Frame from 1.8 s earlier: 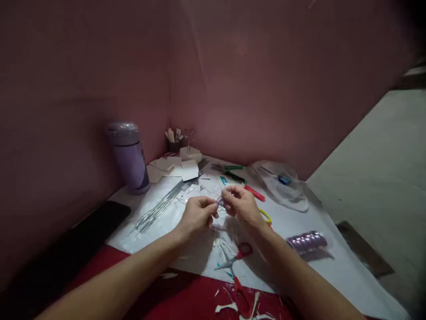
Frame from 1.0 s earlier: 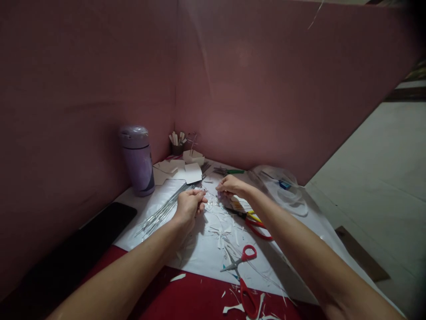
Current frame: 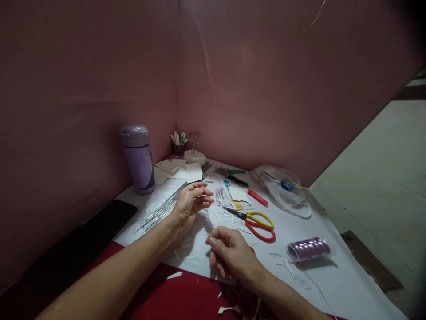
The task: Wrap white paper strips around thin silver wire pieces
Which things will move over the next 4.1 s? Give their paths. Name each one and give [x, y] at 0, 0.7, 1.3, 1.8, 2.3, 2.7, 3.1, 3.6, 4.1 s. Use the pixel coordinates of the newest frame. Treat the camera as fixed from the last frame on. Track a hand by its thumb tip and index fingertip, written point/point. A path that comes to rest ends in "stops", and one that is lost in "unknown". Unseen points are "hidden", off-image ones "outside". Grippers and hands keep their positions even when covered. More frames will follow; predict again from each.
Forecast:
left hand: [206, 189]/[206, 185] [204, 187]/[205, 191] [193, 193]/[196, 195] [178, 186]/[180, 185] [178, 194]/[180, 195] [178, 193]/[180, 195] [179, 190]/[180, 190] [177, 191]/[180, 190] [177, 188]/[180, 190]
right hand: [206, 236]/[209, 245] [213, 236]/[208, 242] [216, 260]/[203, 258] [215, 257]/[204, 255] stops

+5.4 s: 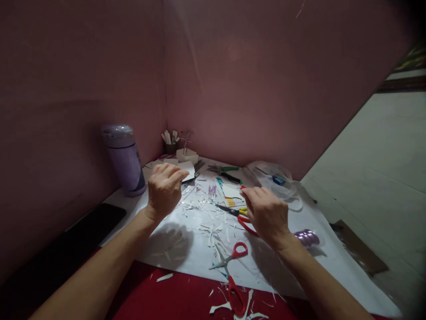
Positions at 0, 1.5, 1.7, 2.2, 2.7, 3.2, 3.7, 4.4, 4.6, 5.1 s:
long thin silver wire: [194, 177] [235, 190] [236, 217] [241, 208] [226, 207] [226, 213] [229, 212] [229, 216] [229, 213] [226, 217]
left hand: [181, 174]/[188, 177] [227, 269]/[239, 271] [212, 210]/[224, 204] [231, 210]/[232, 214] [214, 212]/[221, 210] [224, 216]/[221, 217] [220, 217]/[229, 201] [228, 217]/[222, 224] [225, 212]/[224, 218] [229, 219]/[222, 220]
right hand: [245, 192]/[245, 197] [254, 207]/[243, 208] [261, 236]/[248, 228] [258, 215]/[251, 211] [235, 214]/[230, 213] [234, 221]/[230, 220] [238, 222]/[233, 218] [235, 225]/[229, 219] [238, 222]/[232, 219] [236, 229]/[225, 223]

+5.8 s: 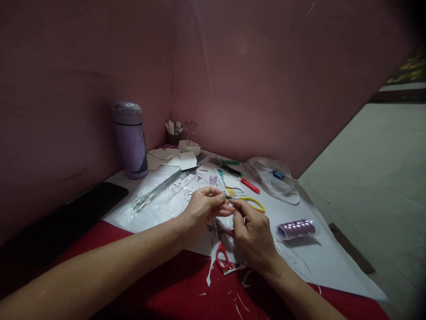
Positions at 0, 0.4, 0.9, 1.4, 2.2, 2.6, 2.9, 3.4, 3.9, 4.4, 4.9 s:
left hand: [226, 196]/[223, 196] [238, 202]/[234, 206] [239, 204]/[237, 207] [237, 209]/[236, 212] [239, 203]/[234, 208] [226, 200]/[229, 202] [227, 201]/[225, 204] [231, 195]/[228, 200] [229, 193]/[227, 198] [228, 192]/[228, 197] [233, 200]/[229, 206]
right hand: [237, 210]/[228, 202] [237, 208]/[231, 202] [242, 205]/[235, 204] [239, 208]/[233, 208] [239, 209]/[231, 207] [236, 210]/[231, 203] [239, 209]/[234, 213] [239, 207]/[235, 207] [237, 207]/[234, 203] [236, 206]/[232, 203] [238, 206]/[231, 205]

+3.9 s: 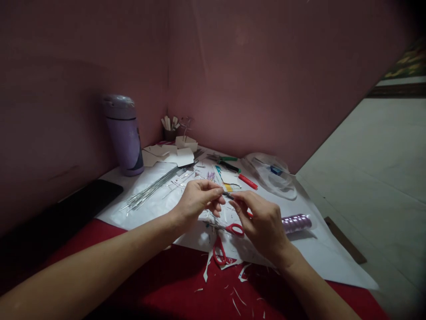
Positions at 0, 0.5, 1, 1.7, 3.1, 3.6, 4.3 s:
long thin silver wire: [228, 195] [228, 195] [228, 196] [229, 199] [228, 201] stops
left hand: [226, 189]/[224, 194] [225, 187]/[225, 193] [230, 196]/[226, 202] [235, 206]/[229, 212] [223, 206]/[228, 208] [216, 209]/[222, 213] [220, 208]/[224, 215]
right hand: [234, 203]/[230, 198] [233, 202]/[229, 199] [234, 202]/[228, 201] [233, 204]/[228, 205] [235, 207]/[231, 208] [234, 208]/[232, 216] [235, 208]/[232, 211]

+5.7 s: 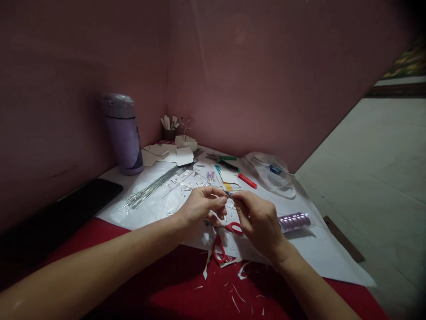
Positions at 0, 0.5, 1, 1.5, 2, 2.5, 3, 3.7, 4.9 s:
left hand: [230, 201]/[228, 200] [219, 194]/[219, 195] [227, 195]/[223, 194] [228, 198]/[226, 197] [222, 198]/[221, 193] [219, 192]/[223, 187] [219, 193]/[223, 200] [214, 204]/[222, 217] [219, 201]/[229, 194]
right hand: [236, 202]/[231, 202] [230, 205]/[226, 196] [235, 202]/[226, 198] [236, 204]/[225, 199] [227, 207]/[224, 199] [236, 201]/[232, 202] [241, 201]/[234, 205] [239, 202]/[234, 209] [240, 204]/[235, 210]

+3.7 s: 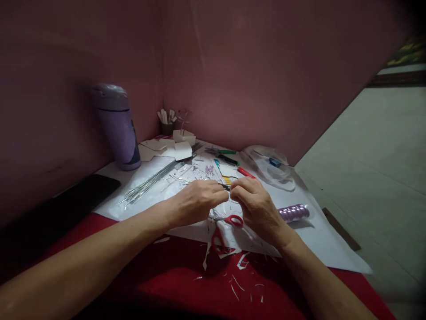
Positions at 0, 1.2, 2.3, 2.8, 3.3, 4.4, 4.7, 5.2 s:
green and black pliers: [224, 156] [224, 156] [224, 156] [224, 156] [216, 152] [223, 170] [227, 181] [228, 176]
long thin silver wire: [229, 190] [228, 185] [232, 155] [228, 132] [220, 133] [224, 132] [214, 134] [223, 140]
left hand: [212, 198]/[220, 209] [218, 194]/[228, 187] [210, 172]/[214, 169] [201, 163]/[204, 160] [196, 161]/[200, 158] [199, 159]/[202, 157] [196, 156]/[199, 155] [200, 160]/[204, 159]
right hand: [238, 195]/[232, 202] [239, 197]/[234, 203] [248, 183]/[245, 184] [223, 157]/[223, 153] [223, 158]/[223, 157] unknown

